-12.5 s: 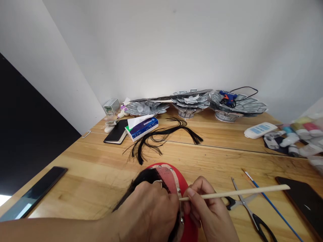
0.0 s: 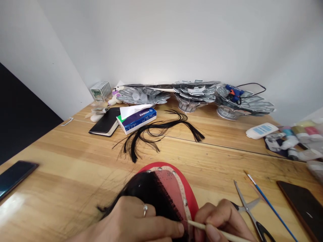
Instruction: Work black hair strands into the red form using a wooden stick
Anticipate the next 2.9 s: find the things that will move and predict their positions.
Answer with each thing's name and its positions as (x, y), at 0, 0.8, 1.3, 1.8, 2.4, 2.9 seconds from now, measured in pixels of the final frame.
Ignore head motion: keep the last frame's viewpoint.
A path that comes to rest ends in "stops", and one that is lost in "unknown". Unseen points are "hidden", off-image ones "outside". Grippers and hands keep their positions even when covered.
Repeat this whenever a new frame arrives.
long thin wooden stick: hidden hidden (278, 239) (273, 235) (267, 231) (276, 239)

